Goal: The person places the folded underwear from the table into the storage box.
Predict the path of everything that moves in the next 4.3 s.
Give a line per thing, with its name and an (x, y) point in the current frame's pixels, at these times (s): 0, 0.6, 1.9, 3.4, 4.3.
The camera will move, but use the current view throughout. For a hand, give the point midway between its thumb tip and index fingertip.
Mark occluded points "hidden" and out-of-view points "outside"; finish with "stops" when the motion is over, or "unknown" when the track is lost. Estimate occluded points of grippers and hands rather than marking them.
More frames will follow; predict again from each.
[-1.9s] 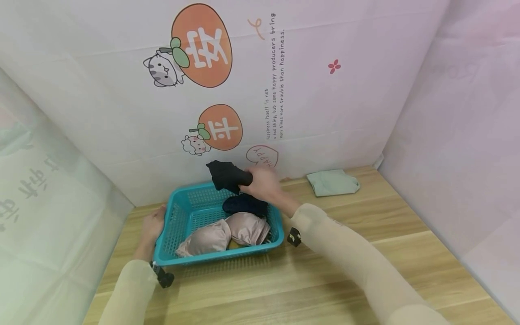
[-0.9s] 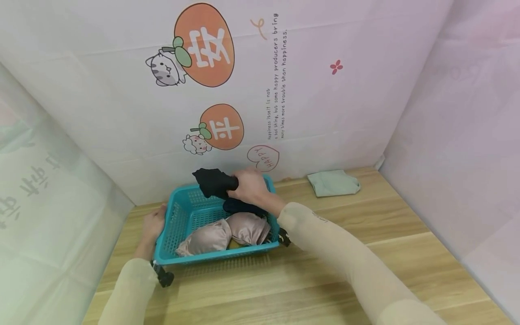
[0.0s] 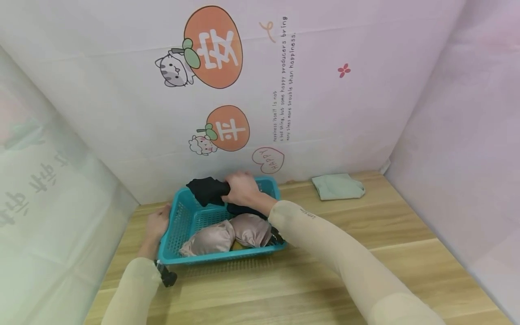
black folded underwear: (209, 190) (203, 200) (209, 216) stops
right hand: (227, 191) (221, 198) (221, 204) (238, 199) (251, 192)

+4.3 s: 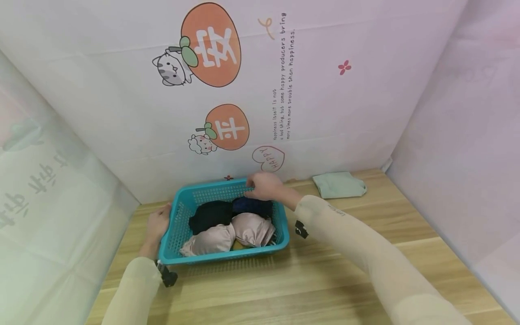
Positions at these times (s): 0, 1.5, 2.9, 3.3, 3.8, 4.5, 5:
right hand: (251, 191) (276, 180) (304, 177) (313, 174) (320, 174) (331, 176) (339, 177)

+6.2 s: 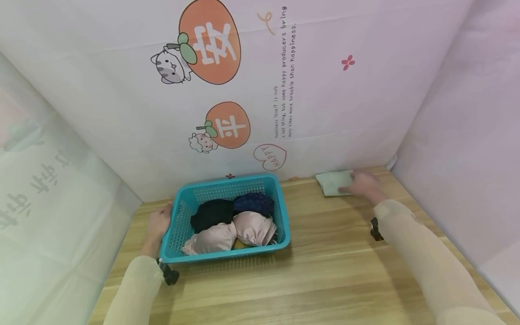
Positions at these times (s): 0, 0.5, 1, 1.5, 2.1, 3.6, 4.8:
mint green folded underwear: (339, 183) (337, 183) (338, 183) (333, 187) (323, 188) (305, 177) (282, 172)
right hand: (351, 182) (351, 182) (352, 185) (348, 188) (340, 191) (321, 179) (302, 175)

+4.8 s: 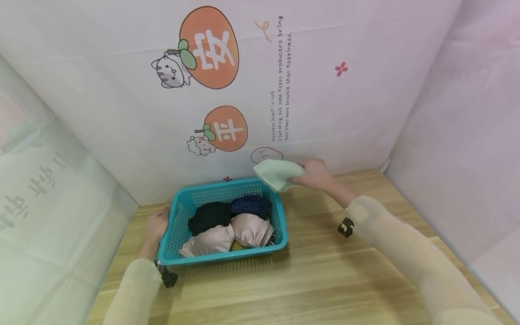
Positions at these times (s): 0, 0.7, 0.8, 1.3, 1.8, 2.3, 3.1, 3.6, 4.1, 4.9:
mint green folded underwear: (279, 173) (263, 176) (260, 176) (249, 179) (235, 183) (221, 185) (205, 195) (209, 214) stops
right hand: (298, 177) (281, 177) (278, 177) (267, 178) (255, 183) (243, 185) (225, 192) (219, 199) (222, 199) (227, 197)

